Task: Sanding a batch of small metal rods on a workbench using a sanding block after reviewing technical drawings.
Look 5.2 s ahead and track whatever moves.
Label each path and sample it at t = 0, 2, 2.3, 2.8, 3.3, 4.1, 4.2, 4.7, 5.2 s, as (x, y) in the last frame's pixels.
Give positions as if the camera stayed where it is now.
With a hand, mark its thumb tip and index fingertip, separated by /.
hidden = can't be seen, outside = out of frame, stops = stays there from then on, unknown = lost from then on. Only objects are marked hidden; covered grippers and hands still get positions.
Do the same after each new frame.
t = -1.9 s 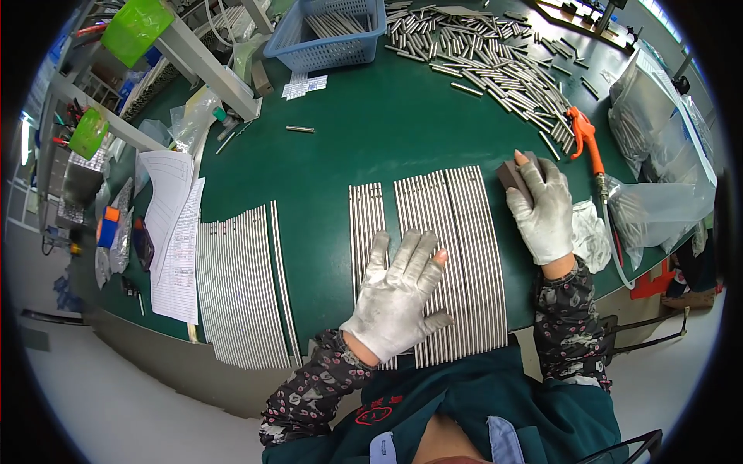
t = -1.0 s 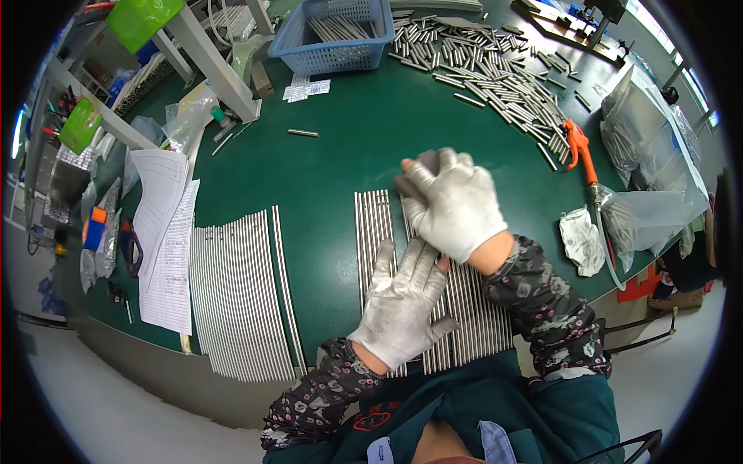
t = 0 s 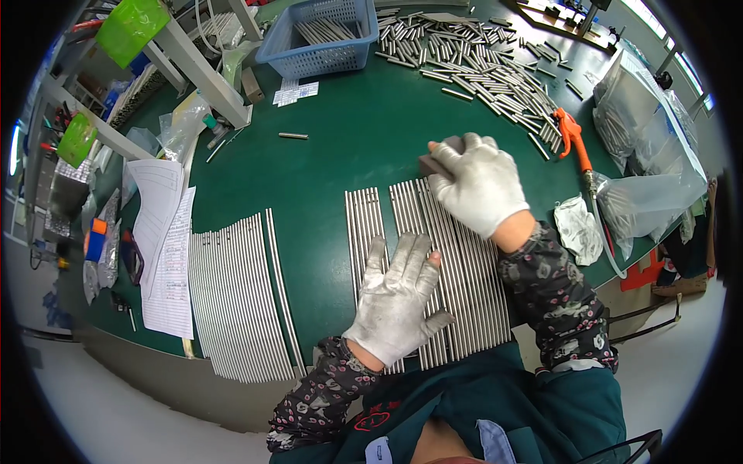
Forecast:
dark brown sanding block: (446, 164) (439, 168) (440, 169) (440, 167) (508, 167) (498, 169) (487, 169) (442, 173) (444, 169)
left hand: (441, 319)/(431, 255) (432, 316)/(425, 247) (433, 317)/(424, 246) (431, 315)/(422, 248) (440, 325)/(440, 244) (454, 325)/(455, 262) unknown
right hand: (436, 173)/(438, 150) (428, 180)/(430, 156) (430, 182)/(430, 153) (430, 176)/(431, 157) (503, 173)/(506, 144) (491, 181)/(493, 148) (480, 182)/(482, 148) (439, 191)/(438, 159) (440, 183)/(442, 161)

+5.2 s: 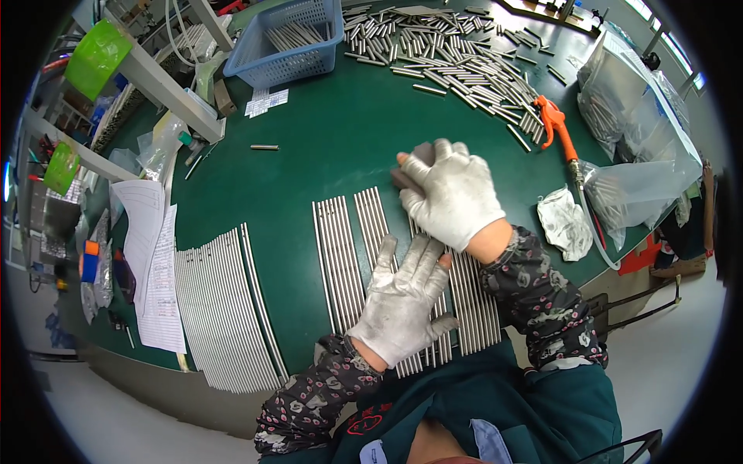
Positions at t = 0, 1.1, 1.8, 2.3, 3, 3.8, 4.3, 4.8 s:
dark brown sanding block: (418, 171) (499, 152) (461, 165) (471, 163) (486, 155) stops
batch of long metal rods: (411, 271) (401, 273) (399, 273) (401, 273) (388, 272) stops
left hand: (449, 322)/(442, 258) (474, 323)/(483, 256) (457, 321)/(470, 261) (462, 319)/(472, 258) (434, 335)/(441, 265) unknown
right hand: (413, 185)/(416, 162) (515, 146)/(499, 124) (449, 179)/(454, 144) (449, 175)/(452, 151) (473, 166)/(479, 136) stops

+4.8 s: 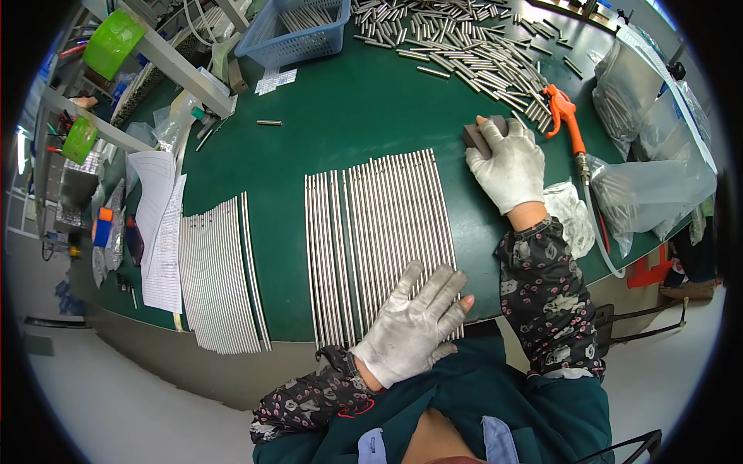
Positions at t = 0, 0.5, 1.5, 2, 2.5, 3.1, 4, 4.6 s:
dark brown sanding block: (488, 140) (486, 139) (429, 164) (444, 158) (459, 156) (420, 155) (492, 159) (491, 156)
right hand: (475, 150)/(484, 121) (475, 151)/(483, 121) (425, 174)/(431, 151) (430, 169)/(434, 147) (437, 163)/(444, 146) (415, 169)/(419, 149) (482, 174)/(488, 137) (479, 174)/(486, 138)

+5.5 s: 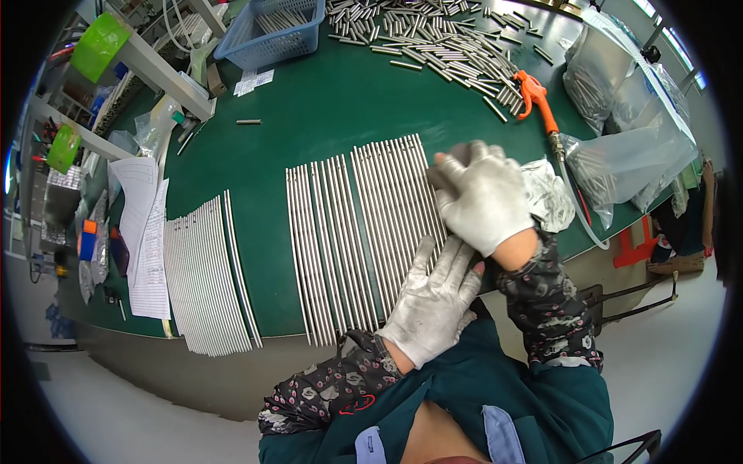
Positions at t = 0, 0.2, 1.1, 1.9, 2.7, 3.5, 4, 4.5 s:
dark brown sanding block: (454, 172) (419, 178) (483, 181) hidden (484, 182) stops
left hand: (470, 318)/(469, 270) (470, 316)/(472, 266) (431, 345)/(443, 279) (396, 345)/(394, 263) (401, 338)/(390, 275) (399, 339)/(387, 278) (404, 332)/(388, 273) (435, 356)/(443, 297)
right hand: (435, 189)/(435, 167) (420, 193)/(420, 165) (472, 200)/(477, 161) unknown

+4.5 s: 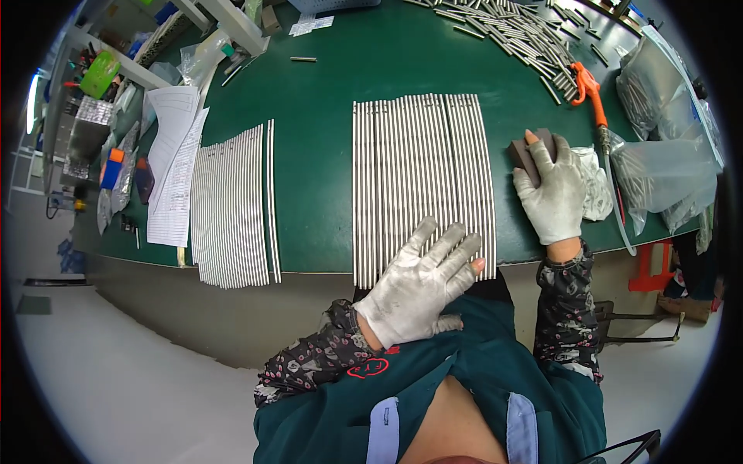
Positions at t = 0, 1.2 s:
batch of long metal rods: (424, 186) (390, 188)
left hand: (455, 326)/(475, 264) (364, 300)/(348, 230)
right hand: (522, 171)/(531, 133) (402, 274)/(394, 199)

